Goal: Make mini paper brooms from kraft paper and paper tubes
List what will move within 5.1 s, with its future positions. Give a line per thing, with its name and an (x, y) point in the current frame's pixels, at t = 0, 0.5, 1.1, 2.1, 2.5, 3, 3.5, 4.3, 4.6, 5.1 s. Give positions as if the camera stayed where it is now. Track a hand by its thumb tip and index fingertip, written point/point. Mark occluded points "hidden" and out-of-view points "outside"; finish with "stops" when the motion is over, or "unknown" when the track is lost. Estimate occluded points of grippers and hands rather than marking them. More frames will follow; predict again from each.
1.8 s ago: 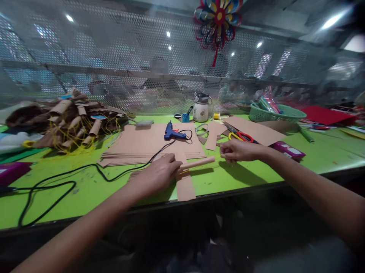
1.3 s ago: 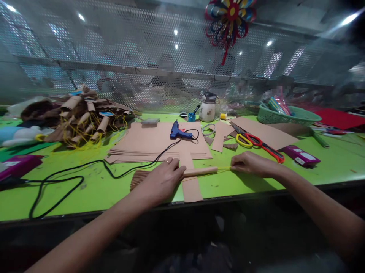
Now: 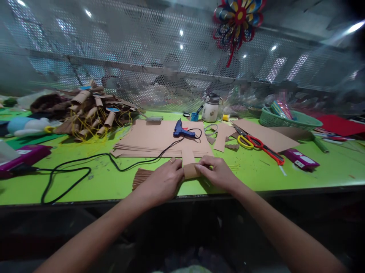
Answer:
kraft paper broom with yellow string: (183, 173) (188, 172) (189, 180) (189, 180) (188, 179) (188, 177) (188, 175) (186, 168) (186, 168) (183, 165)
left hand: (184, 177)/(188, 174) (186, 173)/(186, 171) (190, 179)/(185, 181) (196, 180)/(187, 183) (196, 179)/(187, 182) (193, 177)/(188, 180) (190, 173)/(186, 177) (187, 170)/(185, 170) (186, 168)/(183, 169) (187, 162)/(183, 168)
right hand: (197, 166)/(198, 172) (196, 165)/(197, 170) (198, 180)/(195, 179) (195, 180)/(198, 179) (198, 181)/(194, 180) (195, 177)/(193, 177) (198, 175)/(195, 175) (201, 170)/(196, 170) (199, 168)/(195, 169) (199, 166)/(195, 166)

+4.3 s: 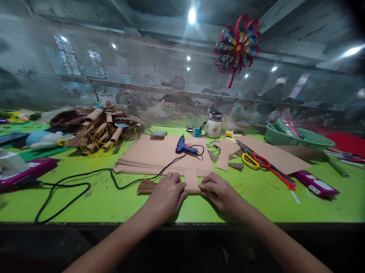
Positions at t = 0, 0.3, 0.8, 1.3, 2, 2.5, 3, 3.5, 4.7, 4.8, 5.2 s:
kraft paper broom with yellow string: (186, 189) (187, 189) (184, 185) (187, 180) (184, 171) (176, 151) (173, 145) (174, 150) (178, 152) stops
kraft paper strip: (191, 182) (192, 183) (191, 180) (191, 177) (193, 173) (184, 157) (180, 150) (181, 155) (183, 158) stops
left hand: (187, 192)/(187, 191) (187, 189)/(184, 190) (188, 182)/(184, 188) (184, 181)/(183, 183) (183, 173)/(186, 169) (191, 158)/(192, 157) (180, 150)/(181, 148) (181, 151)/(180, 152) (180, 148)/(183, 149) (180, 148)/(183, 149) (184, 152)/(187, 149)
right hand: (202, 192)/(198, 192) (201, 190)/(196, 190) (200, 187)/(197, 187) (198, 184)/(197, 183) (200, 177)/(200, 180) (192, 166)/(187, 165) (186, 158)/(184, 153) (185, 161)/(182, 161) (184, 161)/(184, 160) (184, 161)/(183, 161) (190, 159)/(189, 157)

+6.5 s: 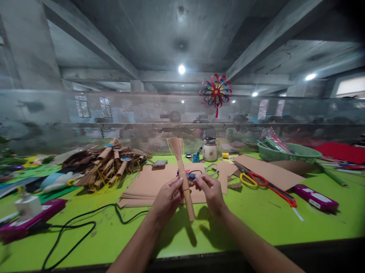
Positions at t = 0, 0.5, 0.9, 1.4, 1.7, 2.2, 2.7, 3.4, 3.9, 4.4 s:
kraft paper broom with yellow string: (184, 179) (192, 187) (193, 188) (189, 185) (189, 186) (189, 185) (190, 184) (182, 178) stops
kraft paper strip: (185, 184) (192, 191) (193, 191) (190, 188) (190, 188) (190, 187) (192, 186) (184, 179) stops
left hand: (185, 179)/(190, 179) (193, 187)/(198, 188) (197, 192)/(200, 186) (193, 187)/(196, 183) (192, 187)/(195, 184) (194, 188)/(195, 183) (193, 188)/(194, 184) (183, 181)/(186, 178) (184, 181)/(186, 178) (181, 180)/(183, 178)
right hand: (196, 177)/(196, 186) (190, 184)/(191, 185) (190, 184)/(196, 184) (191, 179)/(189, 181) (192, 179)/(191, 186) (193, 178)/(193, 188) (196, 175)/(196, 186) (198, 171)/(194, 181) (193, 178)/(193, 183) (198, 177)/(196, 183)

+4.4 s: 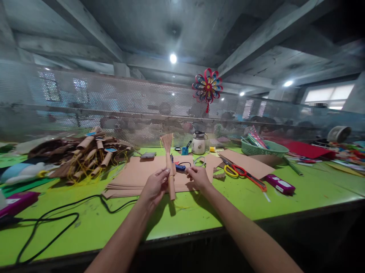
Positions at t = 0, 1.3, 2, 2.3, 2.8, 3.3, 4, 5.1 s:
kraft paper broom with yellow string: (170, 168) (155, 154) (159, 158) (163, 160) stops
kraft paper strip: (172, 170) (157, 156) (160, 159) (165, 161) stops
blue hot glue gun: (178, 167) (174, 158) (192, 151) (190, 156) stops
left hand: (172, 171)/(173, 169) (159, 155)/(158, 154) (161, 158)/(161, 158) (166, 160)/(166, 160) stops
right hand: (187, 169)/(185, 174) (178, 165)/(176, 161) (200, 155)/(193, 161) (198, 163)/(191, 171) (196, 162)/(192, 171) (196, 162)/(192, 172) (193, 163)/(191, 174) (195, 162)/(191, 171)

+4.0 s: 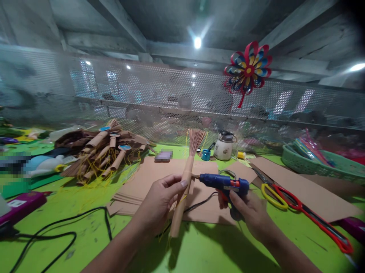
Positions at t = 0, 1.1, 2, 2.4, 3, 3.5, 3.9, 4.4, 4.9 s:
right hand: (229, 193)/(222, 205) (232, 190)/(223, 200) (230, 186)/(220, 191) (230, 188)/(218, 193) (233, 188)/(219, 191) (232, 189)/(219, 192) (233, 188)/(220, 191) (231, 193)/(218, 197) (230, 192)/(219, 198)

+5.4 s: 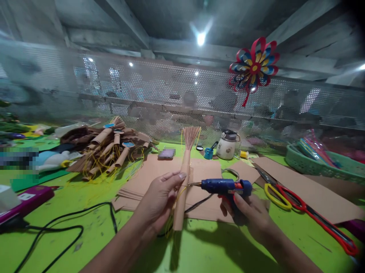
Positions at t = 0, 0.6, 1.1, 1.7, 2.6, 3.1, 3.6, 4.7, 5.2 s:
kraft paper broom with yellow string: (184, 177) (185, 180) (186, 180) (187, 180) (188, 182) (185, 182) (185, 182) (189, 183) (181, 176)
kraft paper strip: (186, 177) (187, 179) (188, 180) (189, 180) (190, 183) (187, 180) (188, 179) (191, 184) (184, 174)
blue hot glue gun: (228, 189) (227, 192) (226, 191) (231, 186) (231, 184) (229, 190) (228, 191) (232, 183) (232, 179)
left hand: (189, 176)/(190, 177) (192, 177)/(192, 178) (191, 177)/(192, 178) (191, 178)/(191, 180) (192, 180)/(192, 180) (187, 179)/(186, 182) (189, 178)/(184, 185) (192, 181)/(192, 181) (185, 174)/(185, 175)
right hand: (234, 196)/(231, 214) (231, 201)/(228, 214) (227, 201)/(226, 212) (233, 194)/(228, 208) (236, 190)/(225, 196) (237, 196)/(231, 212) (236, 198)/(228, 214) (238, 188)/(224, 194) (236, 185)/(224, 189)

